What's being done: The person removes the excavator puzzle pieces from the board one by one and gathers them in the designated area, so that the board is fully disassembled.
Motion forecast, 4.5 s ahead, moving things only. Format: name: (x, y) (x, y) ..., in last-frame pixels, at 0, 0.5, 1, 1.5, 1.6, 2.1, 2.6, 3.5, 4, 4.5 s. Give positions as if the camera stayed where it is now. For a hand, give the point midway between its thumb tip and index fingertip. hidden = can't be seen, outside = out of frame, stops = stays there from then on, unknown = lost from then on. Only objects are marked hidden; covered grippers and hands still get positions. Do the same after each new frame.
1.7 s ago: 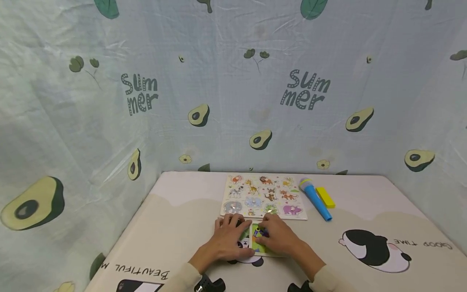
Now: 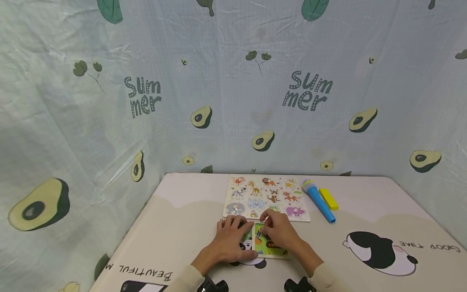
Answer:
green corner puzzle piece with excavator arm: (260, 227) (276, 221) (290, 227) (294, 229) (294, 229) (293, 230) (293, 230) hidden hidden hidden
right hand: (258, 225) (274, 218) (290, 222) (292, 225) (293, 226) (292, 227) (292, 225) (265, 227) (259, 232) (259, 231)

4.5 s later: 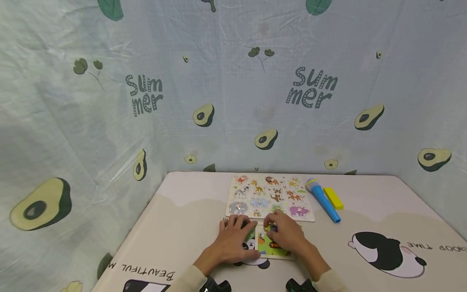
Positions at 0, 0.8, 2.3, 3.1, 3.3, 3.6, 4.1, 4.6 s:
edge puzzle piece with cab window: (271, 229) (274, 227) (308, 230) stops
right hand: (262, 231) (264, 227) (306, 226) (306, 225) (294, 222) (279, 229) (276, 235) (276, 230)

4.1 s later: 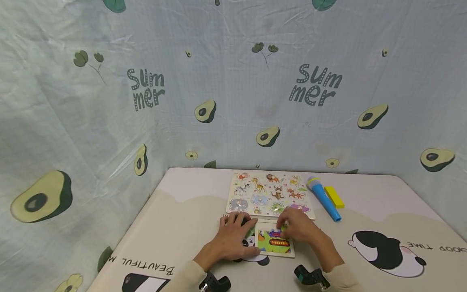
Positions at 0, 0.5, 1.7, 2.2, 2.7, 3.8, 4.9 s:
green corner puzzle piece with purple patch: (282, 227) (283, 225) (313, 223) (323, 228) (323, 229) (324, 230) (327, 230)
right hand: (276, 233) (277, 228) (305, 218) (317, 222) (320, 224) (310, 219) (268, 228)

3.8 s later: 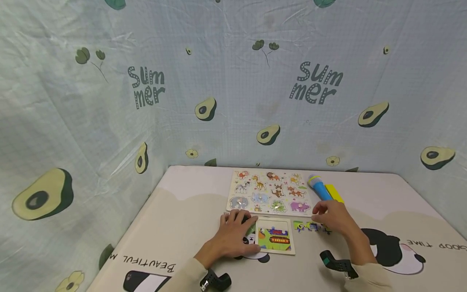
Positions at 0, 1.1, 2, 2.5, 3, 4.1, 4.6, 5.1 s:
edge puzzle piece with orange bucket: (263, 234) (263, 234) (263, 234) (263, 234) (263, 235) (280, 225) (296, 229) (299, 232)
right hand: (310, 216) (269, 226) (261, 235) (260, 236) (259, 238) (277, 224) (294, 226) (298, 232)

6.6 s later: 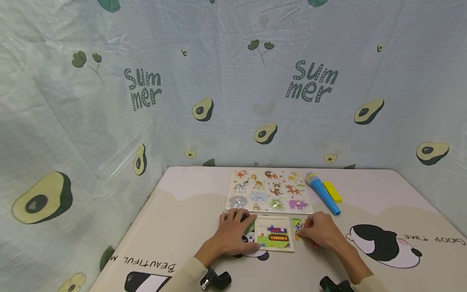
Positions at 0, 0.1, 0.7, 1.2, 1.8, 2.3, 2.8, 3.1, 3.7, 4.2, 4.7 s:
purple and red center puzzle piece: (274, 232) (274, 232) (274, 232) (273, 231) (273, 230) (281, 230) (298, 228) (308, 230) (315, 233) stops
right hand: (298, 232) (295, 230) (268, 229) (266, 233) (267, 229) (275, 222) (293, 222) (300, 222) (308, 228) (309, 232) (309, 233)

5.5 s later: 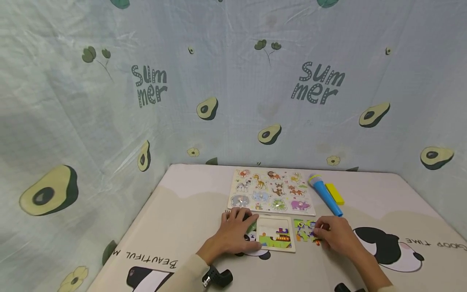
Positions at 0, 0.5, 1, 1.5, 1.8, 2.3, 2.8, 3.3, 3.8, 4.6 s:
edge puzzle piece with excavator rear: (285, 233) (285, 233) (285, 233) (285, 233) (285, 233) (285, 233) (282, 234) (282, 232) (286, 230) (314, 222)
right hand: (310, 231) (311, 235) (311, 235) (300, 229) (285, 230) (278, 234) (278, 234) (279, 233) (280, 234) (311, 222)

